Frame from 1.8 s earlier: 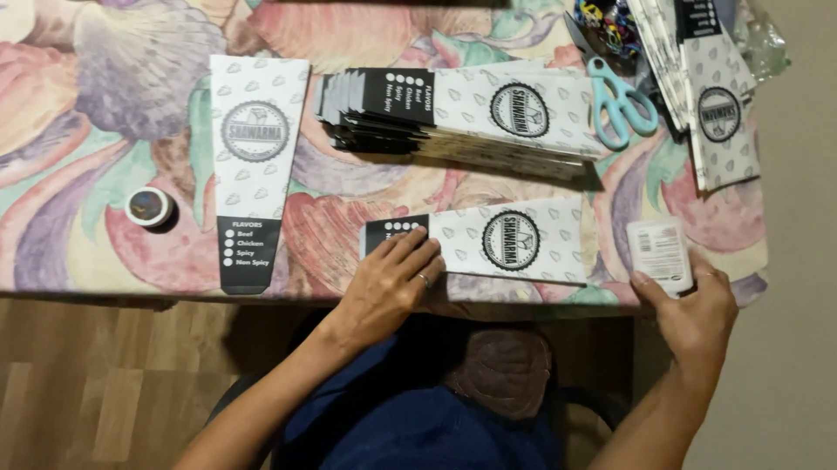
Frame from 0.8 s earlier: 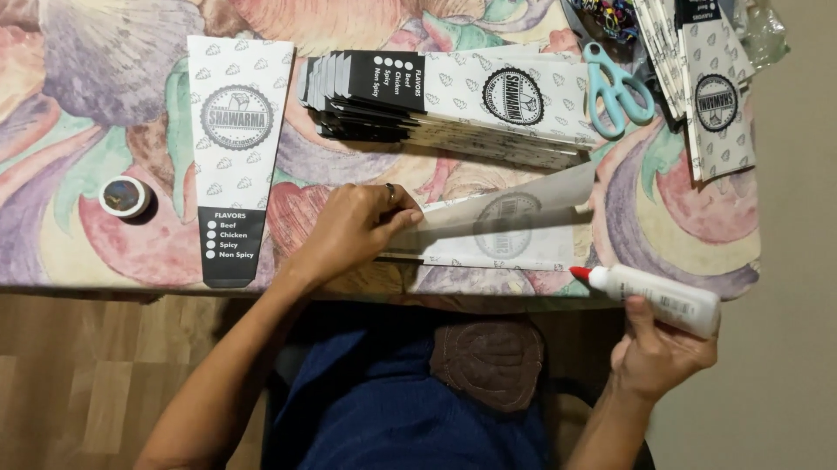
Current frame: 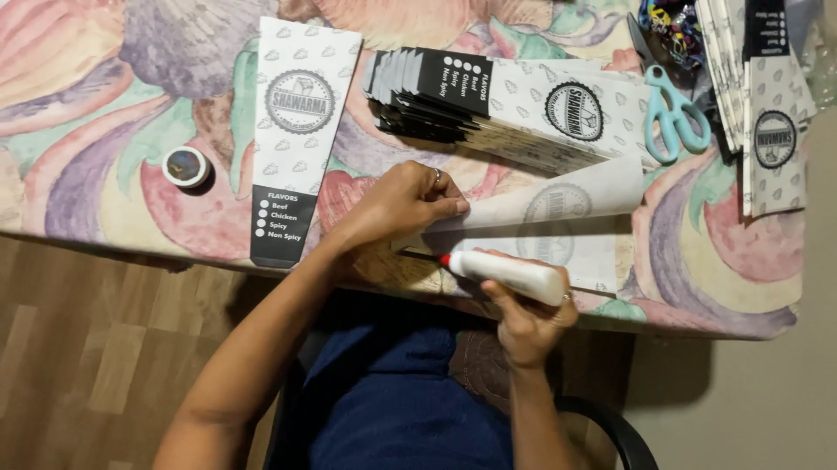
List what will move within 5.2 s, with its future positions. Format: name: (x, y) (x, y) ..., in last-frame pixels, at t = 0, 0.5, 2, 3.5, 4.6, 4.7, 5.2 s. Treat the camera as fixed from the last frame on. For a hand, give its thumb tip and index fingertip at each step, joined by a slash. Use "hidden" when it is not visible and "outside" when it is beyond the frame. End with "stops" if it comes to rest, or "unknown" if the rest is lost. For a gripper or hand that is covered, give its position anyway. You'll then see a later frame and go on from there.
white glue bottle with red tip: (507, 274) (665, 282) (709, 279) (709, 279) (705, 294) (737, 307) (621, 302)
shawarma paper wrapper: (521, 228) (518, 237) (515, 237) (495, 275) (303, 155) stops
shawarma paper wrapper: (534, 102) (534, 102) (534, 102) (535, 98) (515, 233) stops
left hand: (462, 211)/(456, 213) (467, 250)/(461, 249) (452, 262)/(462, 258) (485, 292)/(511, 267) (478, 261)/(475, 247) (471, 250)/(477, 245) (457, 203)/(455, 212)
right hand: (480, 284)/(517, 270) (661, 287)/(701, 280) (513, 256)/(505, 231) (572, 154)/(591, 112) (685, 290)/(711, 282) (725, 299)/(758, 292) (607, 307)/(648, 303)

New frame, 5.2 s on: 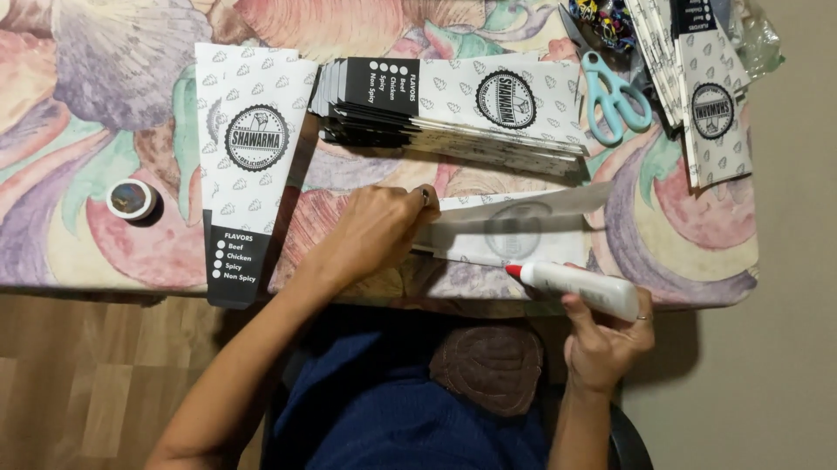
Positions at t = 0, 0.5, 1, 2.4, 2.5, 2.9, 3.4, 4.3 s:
white glue bottle with red tip: (581, 287) (658, 304) (553, 276) (646, 251) stops
left hand: (413, 207)/(413, 216) (425, 202)/(418, 213) (429, 199)/(421, 207) (420, 258)/(425, 256) (418, 256)/(426, 256) (418, 251)/(426, 254) (434, 267)/(439, 258) (425, 258)/(368, 199)
right hand: (569, 294)/(609, 285) (650, 301)/(687, 317) (530, 289)/(588, 278) (535, 274)/(535, 271) (538, 270)/(537, 268) (539, 266)/(541, 266) (473, 243)/(481, 202) (509, 256)/(572, 193)

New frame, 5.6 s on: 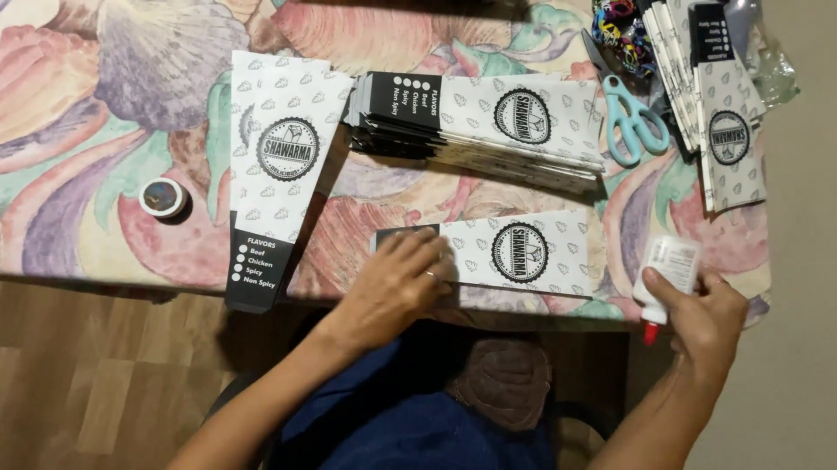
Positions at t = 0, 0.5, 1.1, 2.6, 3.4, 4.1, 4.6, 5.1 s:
white glue bottle with red tip: (667, 278) (640, 316) (639, 310) (667, 262) (663, 268) stops
shawarma paper wrapper: (484, 255) (487, 250) (488, 248) (484, 253) (483, 251) (484, 249) (485, 254) (442, 251)
shawarma paper wrapper: (481, 110) (481, 110) (481, 110) (481, 110) (481, 110) (481, 110) (481, 110) (488, 127)
left hand: (448, 287)/(451, 261) (418, 236)/(428, 249) (440, 234)/(429, 245) (445, 277)/(438, 271) (443, 278)/(448, 269) (486, 275)/(479, 217) (477, 312)/(475, 253) (368, 262)/(386, 237)
right hand: (647, 274)/(671, 263) (625, 320)/(671, 314) (630, 312)/(683, 310) (673, 253)/(702, 258) (518, 275)/(508, 257) (520, 258)/(536, 210) (581, 221)/(593, 185) (545, 183)/(545, 162)

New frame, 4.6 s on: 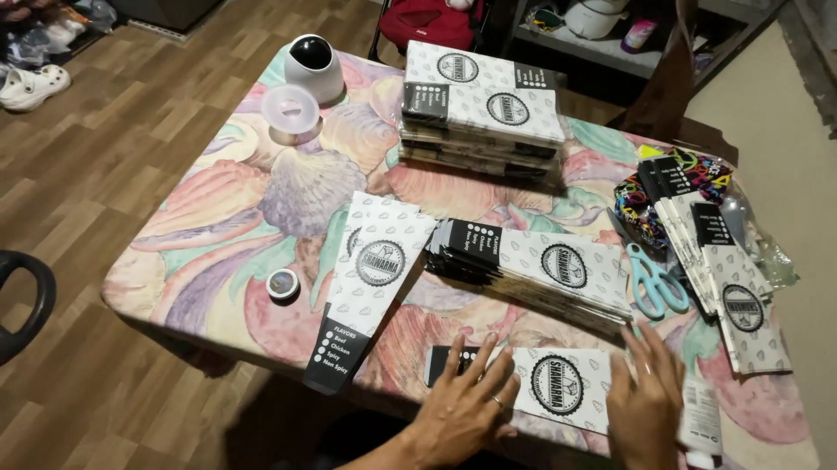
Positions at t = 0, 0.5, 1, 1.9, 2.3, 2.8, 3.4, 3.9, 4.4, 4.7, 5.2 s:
white glue bottle with red tip: (700, 420) (700, 420) (700, 420) (702, 429) (670, 459) (676, 461) (589, 424) (488, 378) (495, 426) (614, 469) (692, 422)
shawarma paper wrapper: (526, 379) (491, 367) (346, 283) (350, 271) stops
shawarma paper wrapper: (534, 258) (537, 271) (540, 279) (523, 368) (528, 372) (530, 362) (527, 356) (530, 355) (518, 368) stops
left hand: (518, 432)/(519, 374) (427, 366)/(446, 345) (322, 285)/(310, 286) (479, 379)/(494, 376) (474, 346)/(475, 347) (490, 335)/(474, 348) (496, 330)/(478, 344) (497, 328)/(480, 330) (481, 386)/(488, 374) (477, 410)/(494, 375) (475, 431)/(495, 372)
right hand: (615, 360)/(623, 330) (582, 322)/(582, 305) (586, 313)/(586, 315) (693, 436)/(708, 429) (657, 458)/(699, 462) (663, 461)/(708, 460) (578, 429)/(606, 427) (471, 390)/(496, 382) (495, 435)/(516, 383) outside/(639, 446) (704, 422)/(731, 420)

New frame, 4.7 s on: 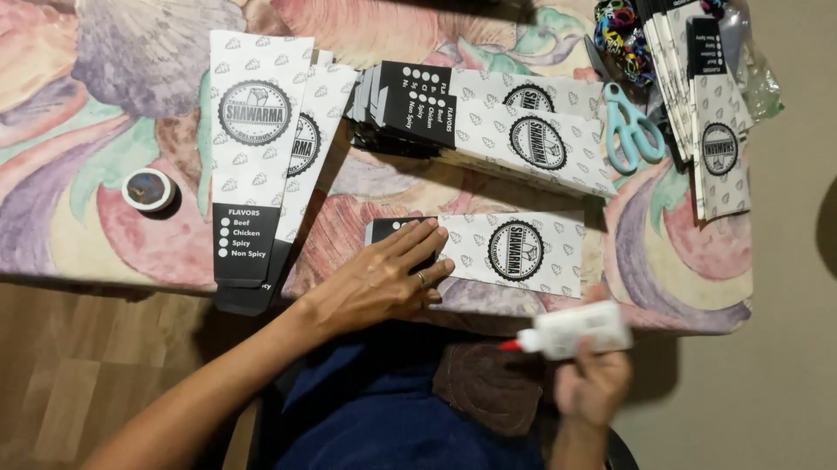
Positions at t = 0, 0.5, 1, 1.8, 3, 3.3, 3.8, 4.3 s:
white glue bottle with red tip: (575, 332) (654, 276) (654, 287) (654, 287) (604, 316) (649, 323) (607, 314) (475, 287)
shawarma paper wrapper: (479, 249) (477, 249) (464, 243) (280, 153) (267, 171) stops
shawarma paper wrapper: (496, 132) (496, 132) (496, 132) (478, 244) (483, 253) (484, 251) (486, 250) (487, 241)
left hand: (436, 301)/(452, 261) (436, 319)/(453, 258) (405, 321)/(356, 239) (217, 173)/(219, 170) (418, 244)/(413, 247) (420, 241)/(413, 248) (429, 233)/(420, 242) (432, 226)/(416, 226)
right hand: (583, 339)/(599, 304) (665, 273)/(691, 267) (551, 287)/(559, 269) (520, 274)/(521, 258) (590, 317)/(636, 309) (635, 317)/(680, 321) (595, 312)/(641, 315) (460, 293)/(494, 281)

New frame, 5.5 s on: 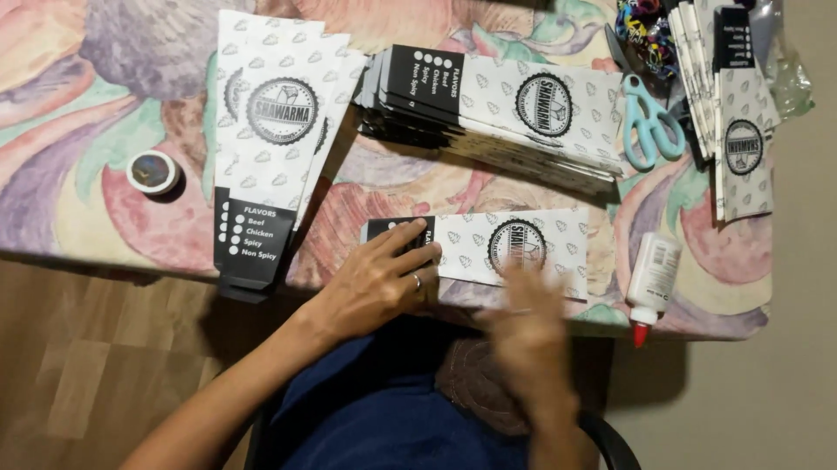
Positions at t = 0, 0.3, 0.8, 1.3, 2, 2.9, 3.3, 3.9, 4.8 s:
white glue bottle with red tip: (653, 279) (653, 279) (653, 279) (653, 279) (653, 279) (594, 295) (646, 311) (570, 294) (454, 309)
shawarma paper wrapper: (479, 247) (480, 247) (477, 247) (374, 178) (272, 169) stops
shawarma paper wrapper: (502, 95) (502, 95) (502, 95) (513, 95) (479, 235) (488, 233) (489, 233) (488, 231) (479, 242)
left hand: (427, 283)/(435, 271) (370, 296)/(407, 269) (442, 303)/(467, 273) (300, 230)/(299, 233) (441, 254)/(449, 238) (436, 212)/(427, 214) (437, 209)/(421, 216) (436, 206)/(427, 207) (422, 292)/(435, 256)
right hand: (478, 314)/(508, 265) (534, 321)/(571, 270) (542, 317)/(585, 272) (578, 170)/(581, 145) (592, 272)/(598, 255) (585, 301)/(617, 290) (640, 311)/(677, 313) (563, 298)/(596, 294) (455, 313)/(476, 252)

